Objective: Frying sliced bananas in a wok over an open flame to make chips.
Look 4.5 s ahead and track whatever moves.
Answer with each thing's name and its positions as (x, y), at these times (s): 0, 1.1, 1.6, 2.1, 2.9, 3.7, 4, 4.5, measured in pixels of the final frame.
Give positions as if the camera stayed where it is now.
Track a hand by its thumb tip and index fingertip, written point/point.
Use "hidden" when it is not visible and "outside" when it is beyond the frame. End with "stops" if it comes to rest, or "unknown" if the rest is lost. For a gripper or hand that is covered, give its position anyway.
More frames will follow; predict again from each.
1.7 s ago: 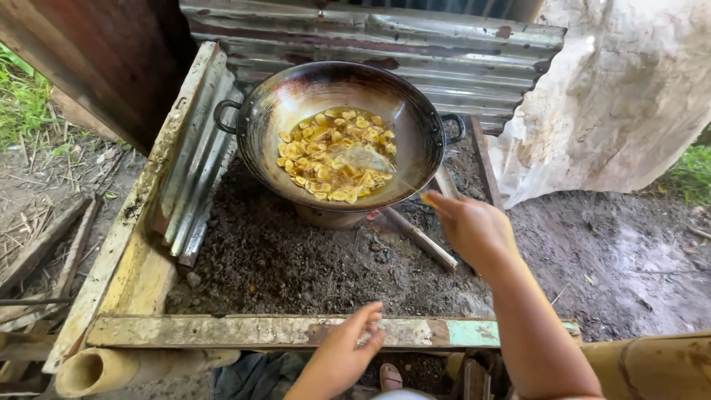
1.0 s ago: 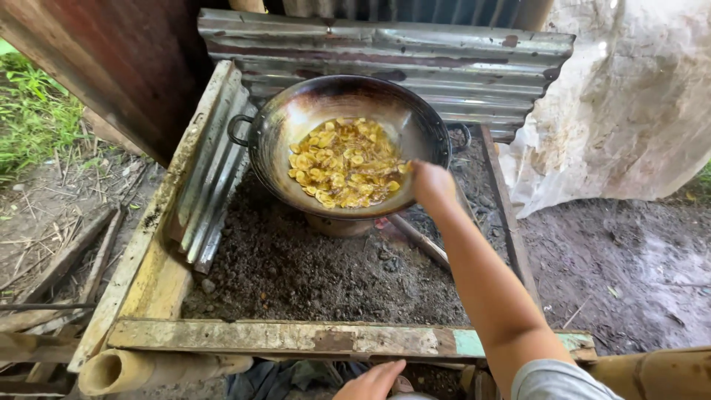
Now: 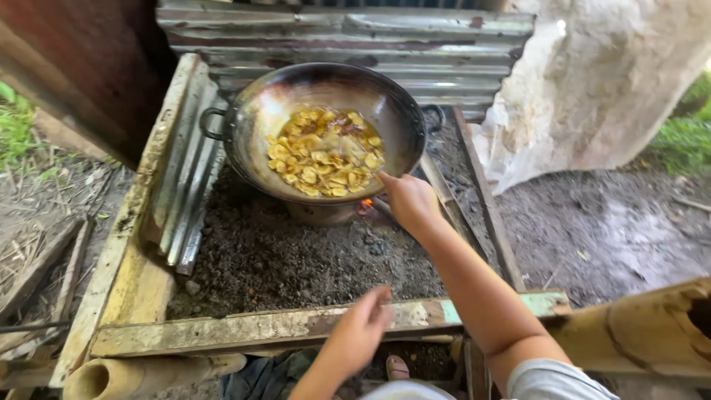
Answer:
wire skimmer with yellow handle: (355, 156) (349, 182) (359, 184) (356, 180) (364, 176) (350, 174) (344, 170) (399, 102)
round firewood stick: (384, 209) (413, 219) (423, 222) (423, 222) (407, 224) (416, 220) stops
flat split bamboo firewood: (447, 200) (447, 200) (443, 189) (440, 203) (434, 187) stops
left hand: (391, 310)/(385, 289) (373, 271)/(378, 266) (383, 279)/(383, 271) (383, 270)/(385, 263) (391, 264)/(394, 258) (391, 258)/(389, 246) (388, 251)/(385, 238) (400, 279)/(386, 256)
right hand: (389, 189)/(388, 185) (437, 243)/(438, 242) (448, 228)/(464, 215) (481, 234)/(475, 215) (430, 241)/(431, 232) (407, 286)/(389, 256) (400, 283)/(388, 245) (425, 142)/(425, 137)

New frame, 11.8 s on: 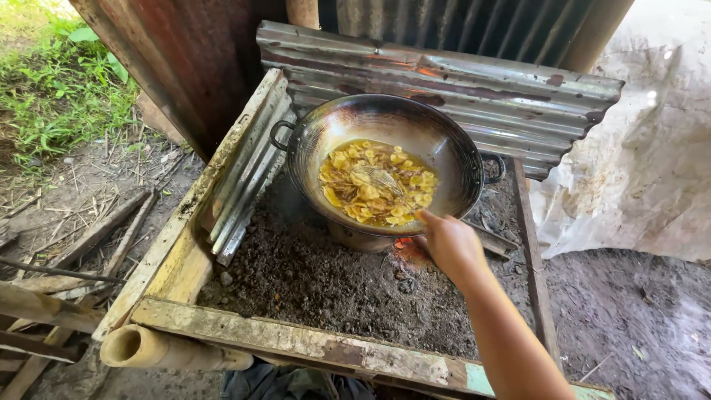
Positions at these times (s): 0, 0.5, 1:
wire skimmer with yellow handle: (391, 191) (405, 183) (396, 168)
right hand: (428, 225)/(424, 205) (439, 216)/(437, 202) (417, 166)/(419, 161)

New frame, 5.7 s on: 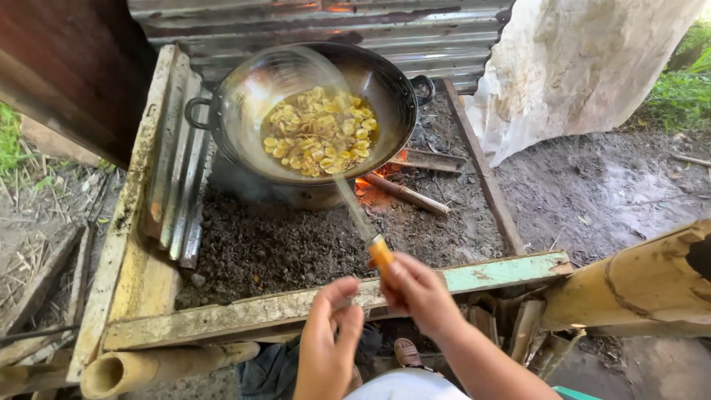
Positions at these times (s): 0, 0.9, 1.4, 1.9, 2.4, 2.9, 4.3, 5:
wire skimmer with yellow handle: (331, 172) (322, 192) (342, 176) (337, 178) (335, 196) (338, 197) (356, 185) (370, 166)
round firewood stick: (408, 194) (408, 196) (401, 212) stops
flat split bamboo firewood: (428, 162) (428, 162) (428, 162) (434, 156) (426, 159) (426, 165) (441, 168) (445, 187)
left hand: (370, 324)/(366, 300) (384, 246)/(386, 239) (387, 238)/(388, 230) (386, 242)/(386, 233) (390, 261)/(384, 252) (389, 263)/(384, 257) (410, 266)/(407, 251) (402, 255)/(406, 242)
right hand: (392, 267)/(374, 266) (433, 216)/(438, 202) (429, 232)/(426, 225) (448, 177)/(449, 170) (438, 168)/(448, 157) (445, 178)/(446, 174) (463, 194)/(470, 196) (481, 237)/(479, 226)

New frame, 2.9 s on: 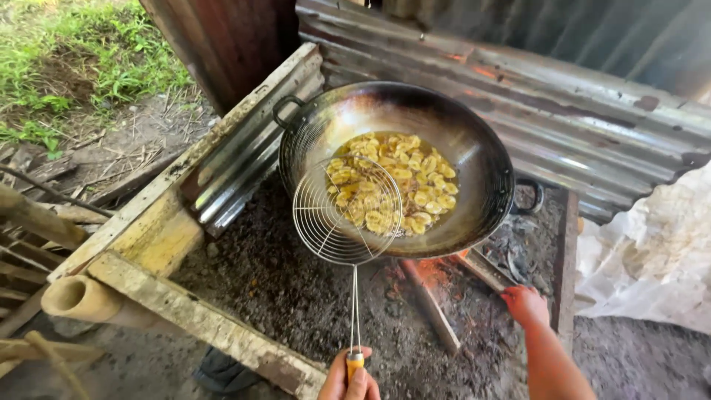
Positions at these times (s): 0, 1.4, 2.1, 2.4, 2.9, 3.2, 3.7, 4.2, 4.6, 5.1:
wire skimmer with yellow handle: (354, 260) (346, 278) (368, 269) (343, 279) (334, 284) (335, 280) (348, 276) (347, 280) (343, 286) (340, 281)
round firewood stick: (431, 307) (431, 307) (431, 307) (431, 307) (431, 307) (431, 307) (431, 307) (426, 308) (422, 291) (415, 305)
flat split bamboo firewood: (484, 272) (498, 288) (477, 326) (477, 326) (458, 326) (465, 322) (471, 328) stops
left hand: (360, 369)/(364, 355) outside/(361, 393) outside/(360, 385) (322, 394)/(346, 382) (326, 386)/(347, 379) (337, 383)/(356, 374) (349, 369)/(366, 360) (351, 379)/(370, 368) (353, 392)/(368, 380) (348, 394)/(367, 383)
right hand: (503, 297)/(507, 293) (513, 332)/(521, 338) outside outside (464, 383)/(463, 371) (480, 357)/(476, 345) (492, 349)/(486, 341) (451, 348)/(461, 355) (445, 338)/(456, 335) (415, 352)/(423, 363)

